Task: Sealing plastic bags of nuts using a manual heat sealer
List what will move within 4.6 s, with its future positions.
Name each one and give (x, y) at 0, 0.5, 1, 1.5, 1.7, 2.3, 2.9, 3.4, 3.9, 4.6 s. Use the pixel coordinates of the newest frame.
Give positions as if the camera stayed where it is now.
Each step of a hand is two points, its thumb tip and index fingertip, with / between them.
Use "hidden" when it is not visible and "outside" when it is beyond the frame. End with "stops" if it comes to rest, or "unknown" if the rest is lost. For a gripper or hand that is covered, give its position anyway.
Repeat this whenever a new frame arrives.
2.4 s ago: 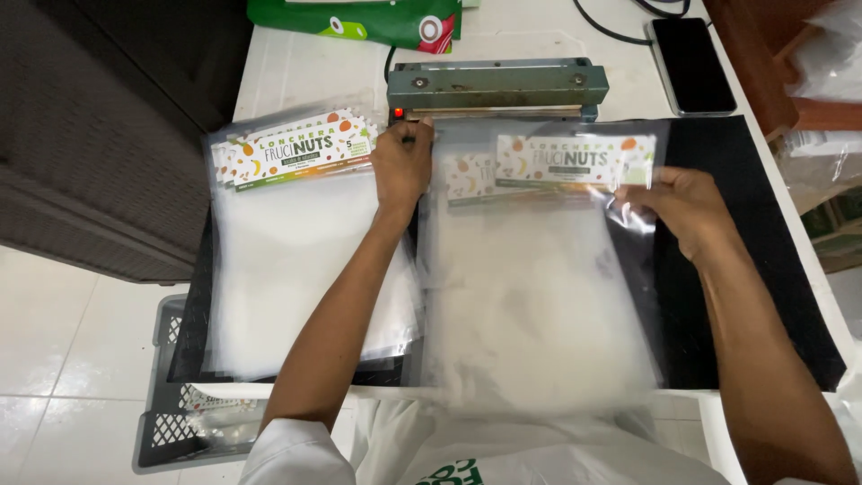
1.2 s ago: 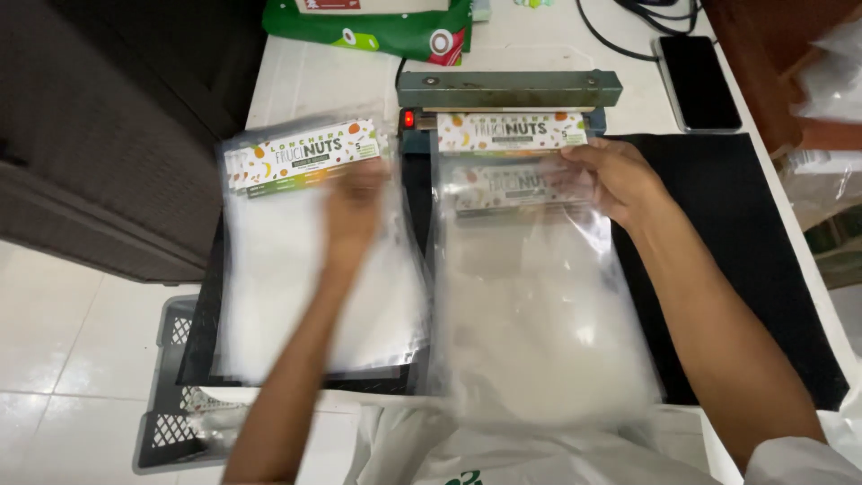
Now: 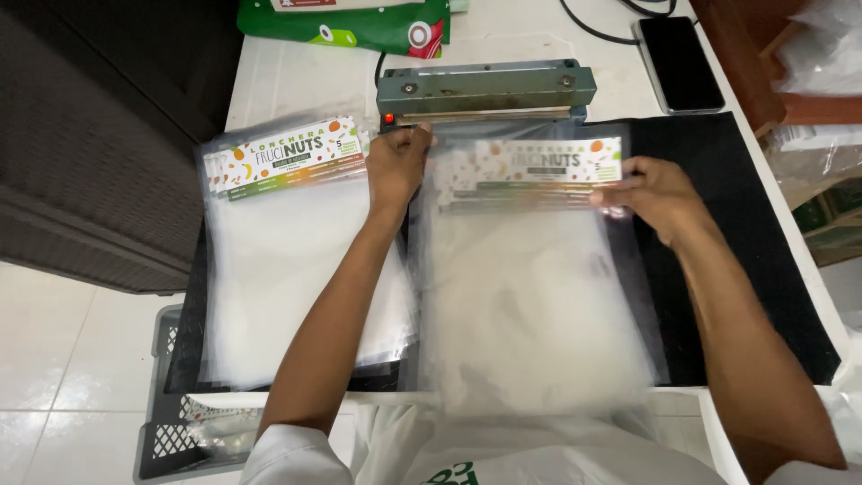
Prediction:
clear FruciNuts plastic bag: (519, 242) (513, 244) (368, 241) (311, 247) (311, 247) (311, 247) (311, 247) (311, 247) hidden hidden
clear FruciNuts plastic bag: (555, 267) (596, 250) (574, 254) (514, 243) (511, 237) (515, 244) (515, 242) (501, 248) (309, 247) (309, 247)
clear FruciNuts plastic bag: hidden hidden hidden (529, 274) (529, 274) (535, 273) (561, 266) (569, 255) (528, 256) (512, 241)
left hand: (427, 129)/(435, 147) (428, 126)/(438, 149) (306, 193)/(299, 200) (423, 151)/(427, 171) (423, 137)/(427, 157) (420, 129)/(434, 155) (421, 129)/(437, 155) (403, 169)/(397, 193) (268, 202)/(208, 199) (417, 130)/(424, 145)
right hand: (595, 199)/(607, 173) (637, 171)/(637, 169) (623, 169)/(615, 160) (546, 127)/(544, 132) (545, 118)/(543, 127) (580, 204)/(612, 180) (612, 207)/(619, 189) (612, 173)/(613, 170) (567, 152)/(567, 145) (547, 110)/(547, 124)

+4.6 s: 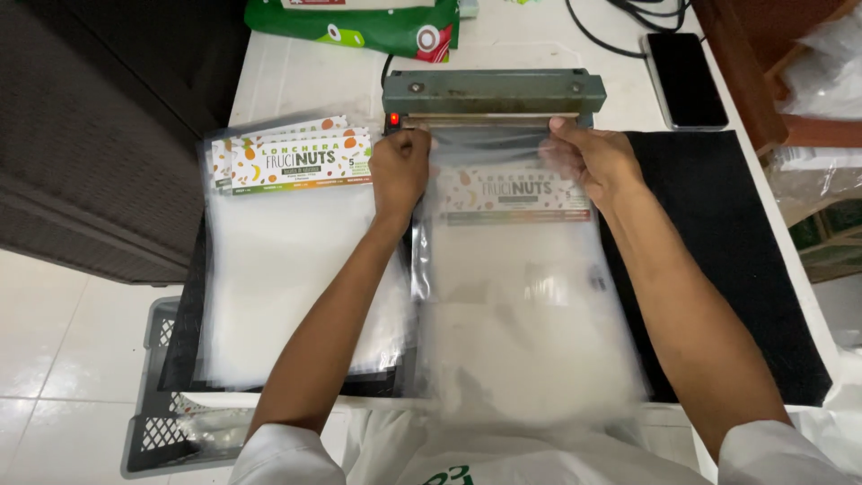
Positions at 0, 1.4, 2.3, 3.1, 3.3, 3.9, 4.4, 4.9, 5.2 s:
clear FruciNuts plastic bag: (515, 249) (513, 253) (317, 254) (317, 254) (317, 254) (317, 254) (317, 254) hidden hidden
clear FruciNuts plastic bag: (528, 290) (584, 266) (522, 253) (512, 248) (513, 250) (513, 252) (426, 261) (314, 258) (314, 258)
clear FruciNuts plastic bag: hidden hidden (530, 286) (530, 286) (532, 286) (570, 276) (588, 269) (518, 262) (511, 253)
left hand: (424, 134)/(431, 150) (427, 131)/(434, 161) (391, 173)/(391, 175) (424, 134)/(430, 154) (428, 132)/(435, 153) (424, 129)/(440, 152) (351, 199)/(356, 197) (348, 168)/(363, 171) (422, 146)/(428, 165)
right hand: (555, 120)/(554, 134) (626, 184)/(631, 186) (559, 149)/(557, 145) (575, 145)/(561, 142) (580, 205)/(596, 170) (608, 198)/(616, 198) (631, 183)/(634, 181) (551, 152)/(551, 148) (556, 137)/(552, 142)

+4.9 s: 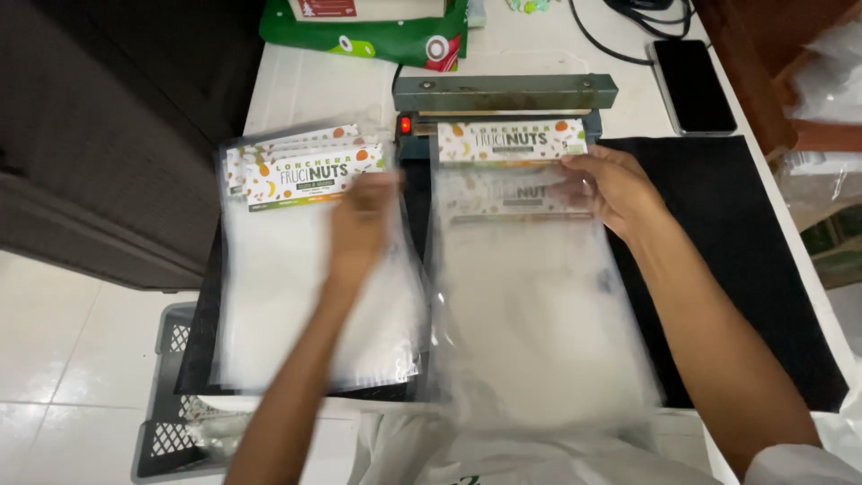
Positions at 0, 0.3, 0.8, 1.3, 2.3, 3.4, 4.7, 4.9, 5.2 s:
clear FruciNuts plastic bag: (528, 267) (521, 259) (523, 256) (526, 260) (529, 259) (526, 257) (326, 264) stops
clear FruciNuts plastic bag: (533, 294) (533, 294) (533, 294) (552, 285) (550, 286) (568, 280) (522, 257) stops
left hand: (359, 177)/(374, 179) (431, 154)/(437, 172) (436, 141)/(444, 161) (437, 141)/(447, 157) (436, 141)/(447, 159) (432, 151)/(442, 185) (438, 147)/(444, 169) (439, 139)/(447, 159) (437, 142)/(443, 161)
right hand: (559, 158)/(558, 154) (563, 144)/(559, 148) (589, 152)/(575, 145) (592, 218)/(612, 192) (576, 142)/(572, 150) (610, 208)/(615, 197) (564, 128)/(561, 142) (563, 131)/(560, 143) (587, 157)/(573, 147)

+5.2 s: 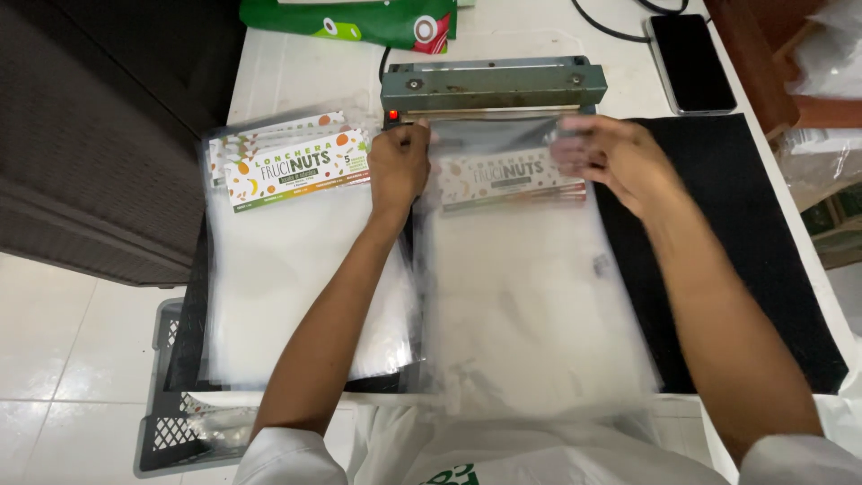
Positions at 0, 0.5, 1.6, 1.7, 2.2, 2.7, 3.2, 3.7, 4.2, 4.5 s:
clear FruciNuts plastic bag: (515, 242) (518, 243) (318, 254) (318, 254) (318, 254) (318, 254) (318, 254) (318, 254) hidden hidden
clear FruciNuts plastic bag: (532, 278) (545, 267) (539, 258) (525, 255) (515, 246) (516, 244) (518, 244) (518, 246) (346, 249) (314, 249)
clear FruciNuts plastic bag: hidden hidden hidden hidden (531, 280) (531, 280) (559, 268) (570, 267) (589, 256) (527, 256)
left hand: (426, 126)/(433, 146) (427, 127)/(434, 147) (249, 208)/(216, 214) (305, 196)/(265, 185) (424, 130)/(430, 147) (430, 125)/(436, 159) (428, 124)/(437, 151) (427, 122)/(437, 158) (281, 205)/(280, 226) (320, 191)/(282, 186)
right hand: (580, 139)/(566, 129) (591, 200)/(606, 176) (583, 158)/(583, 144) (566, 147)/(567, 137) (555, 112)/(551, 126) (584, 172)/(579, 148) (599, 200)/(608, 182) (620, 175)/(619, 170) (636, 168)/(640, 161) (562, 144)/(564, 136)

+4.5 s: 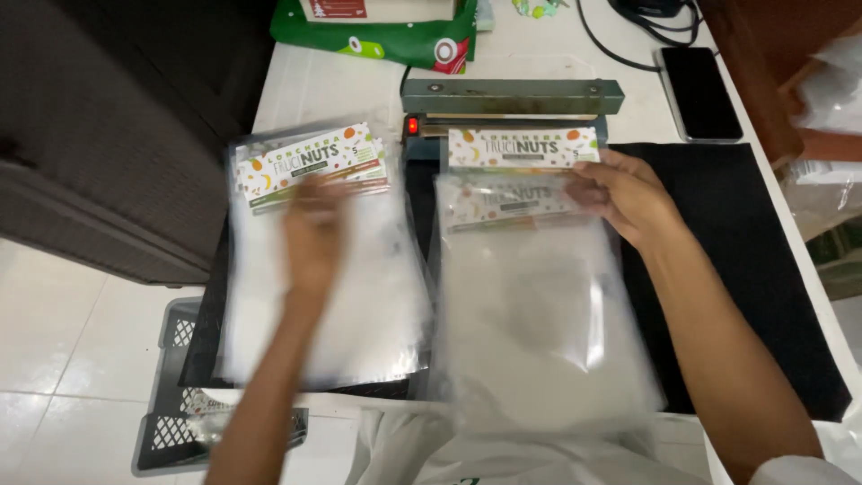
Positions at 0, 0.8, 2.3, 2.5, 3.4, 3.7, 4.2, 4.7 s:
clear FruciNuts plastic bag: (536, 272) (526, 257) (512, 267) (354, 261) (331, 264) stops
clear FruciNuts plastic bag: (539, 296) (539, 296) (593, 276) (600, 274) (527, 260) stops
clear FruciNuts plastic bag: hidden hidden hidden (536, 294) (536, 294) (536, 294) (541, 290) (580, 283)
left hand: (339, 199)/(303, 193) (445, 137)/(447, 147) (426, 183)/(428, 195) (283, 213)/(275, 228) (441, 144)/(447, 163) (447, 142)/(455, 157) stops
right hand: (575, 165)/(577, 158) (569, 134)/(563, 146) (637, 200)/(642, 196) (645, 199)/(645, 191) (571, 137)/(566, 147) (593, 150)/(578, 147) (589, 224)/(602, 195) (630, 205)/(626, 200)

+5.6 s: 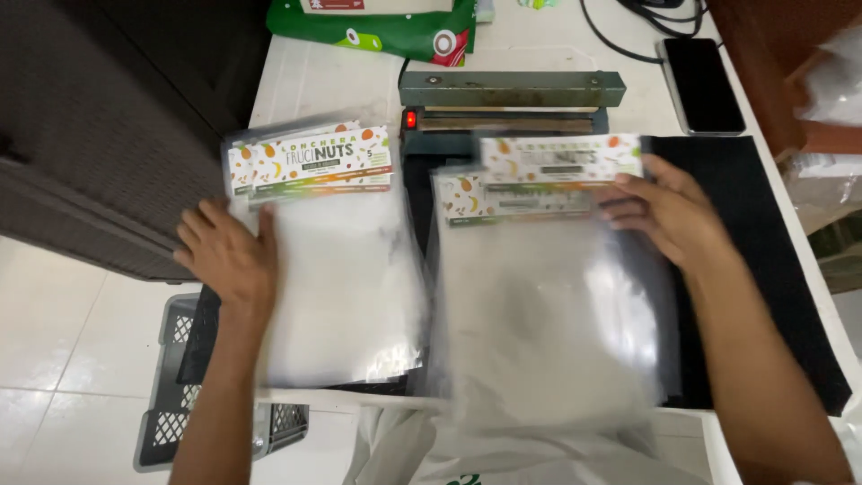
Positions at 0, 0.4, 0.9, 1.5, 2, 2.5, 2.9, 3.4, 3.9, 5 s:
clear FruciNuts plastic bag: (568, 269) (526, 259) (525, 252) (525, 256) (524, 257) (400, 260) (327, 250) stops
clear FruciNuts plastic bag: hidden (535, 293) (535, 293) (543, 289) (584, 278) (594, 274) (540, 264) (525, 256) (525, 253) (525, 262)
clear FruciNuts plastic bag: hidden hidden hidden hidden hidden (536, 292) (536, 292) (536, 292) (536, 292) (574, 275)
left hand: (275, 203)/(231, 205) (443, 149)/(445, 172) (444, 134)/(449, 148) (439, 139)/(445, 154) (440, 130)/(454, 155) (346, 201)/(344, 208) (309, 186)/(290, 174) (439, 140)/(443, 154) (440, 136)/(445, 150) (434, 156)/(441, 182)
right hand: (613, 179)/(614, 164) (566, 137)/(563, 145) (568, 126)/(566, 140) (584, 222)/(602, 195) (634, 190)/(636, 197) (639, 186)/(646, 190) (580, 157)/(580, 154) (563, 132)/(560, 144) (599, 165)/(579, 146) (621, 195)/(625, 194)

